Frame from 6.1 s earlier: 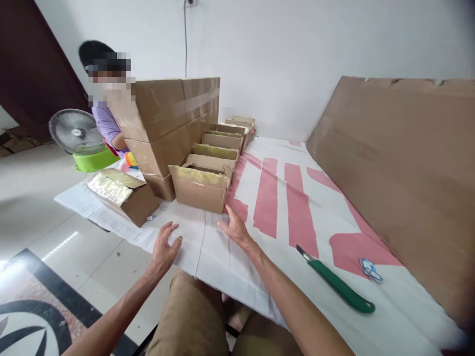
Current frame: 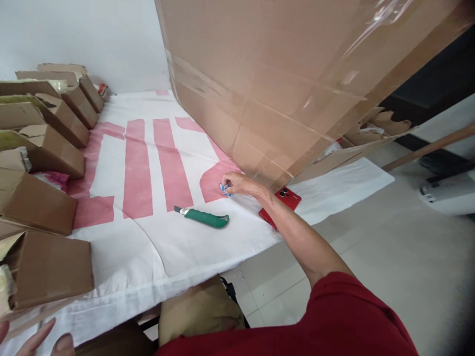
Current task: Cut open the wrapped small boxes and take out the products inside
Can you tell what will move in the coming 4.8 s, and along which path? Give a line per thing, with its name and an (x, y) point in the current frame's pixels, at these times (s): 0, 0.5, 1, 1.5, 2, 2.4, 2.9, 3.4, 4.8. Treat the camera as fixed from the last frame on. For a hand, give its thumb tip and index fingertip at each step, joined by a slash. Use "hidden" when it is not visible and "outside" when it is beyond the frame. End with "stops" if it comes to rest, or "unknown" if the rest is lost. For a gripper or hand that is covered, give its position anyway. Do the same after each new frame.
bunch of blue and white labels: (225, 189) (225, 190) (223, 195) (182, 254) (133, 275) (70, 313) outside outside hidden
right hand: (226, 193)/(224, 188) (227, 192)/(227, 190) (221, 198)/(217, 190) (176, 254)/(184, 243) (133, 271)/(150, 256) (85, 285)/(114, 279) outside/(50, 333) (3, 355)/(58, 335) unknown

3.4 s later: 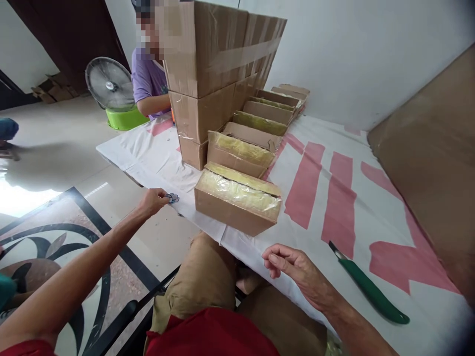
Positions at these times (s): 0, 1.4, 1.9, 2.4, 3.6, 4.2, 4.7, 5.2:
small cardboard box with yellow tape: (237, 200) hidden hidden (253, 210) (322, 256) (320, 253) (312, 247) (322, 257)
green utility knife: (370, 288) (370, 288) (370, 288) (370, 288) (372, 291) outside (333, 253) (399, 294)
bunch of blue and white labels: (171, 198) (138, 133) hidden hidden hidden hidden hidden hidden
left hand: (170, 199)/(167, 201) (142, 135)/(142, 136) unknown

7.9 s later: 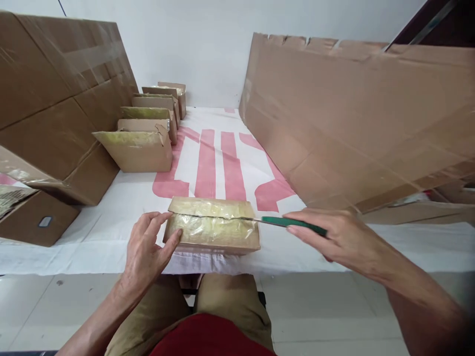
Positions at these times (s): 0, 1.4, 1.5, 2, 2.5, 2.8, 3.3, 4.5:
small cardboard box with yellow tape: (213, 225) (214, 230) (215, 232) (214, 230) (116, 174) stops
white and brown Super Meal pouch: hidden (207, 231) (207, 231) (199, 220) (184, 170) (152, 205) (111, 152) (139, 165)
left hand: (177, 227)/(174, 217) (172, 279)/(177, 269) (176, 275)/(179, 268) (163, 259)/(174, 253) (114, 210)/(135, 193) (102, 187)/(143, 180) (71, 156)/(86, 116) (129, 168)/(125, 164)

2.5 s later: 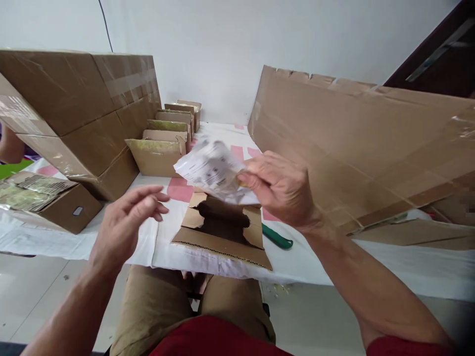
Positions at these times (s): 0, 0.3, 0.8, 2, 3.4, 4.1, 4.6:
small taped box with torn corrugated top: (50, 202) (50, 202) (50, 202) (50, 202) (50, 202) (108, 220) (127, 220)
small box with raised shiny taped flap: hidden hidden hidden hidden outside outside (5, 176)
white and brown Super Meal pouch: (215, 171) (188, 196) (180, 154) (158, 170) hidden hidden hidden
left hand: (156, 199)/(165, 190) (156, 179)/(176, 179) (153, 155)/(153, 131) (149, 172)/(144, 169) (40, 223)/(32, 218) (42, 215)/(53, 216) (9, 174)/outside
right hand: (237, 173)/(232, 182) (216, 209)/(198, 212) (222, 140)/(215, 129) (169, 169)/(173, 169) (148, 218)/(146, 215) (139, 225)/(144, 205) unknown

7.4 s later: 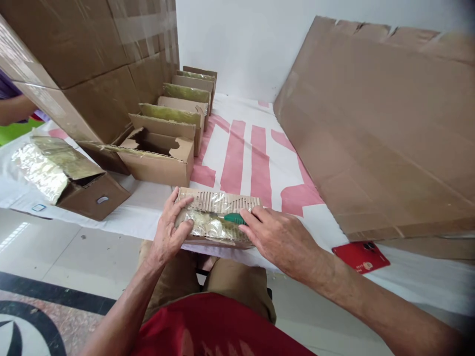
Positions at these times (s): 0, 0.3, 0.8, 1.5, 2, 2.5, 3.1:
green utility knife: (236, 218) (246, 220) (291, 223) (295, 237) (295, 237) (295, 237) hidden
left hand: (189, 220)/(192, 199) (186, 219)/(190, 199) (187, 220)/(181, 201) (185, 227)/(174, 210) (184, 228)/(174, 210) (186, 231)/(177, 216) (178, 231)/(175, 230)
right hand: (239, 225)/(243, 225) (254, 226)/(257, 230) (296, 227)/(292, 219) (253, 207)/(240, 194) (255, 212)/(246, 206) (255, 180)/(263, 192) (243, 201)/(238, 203)

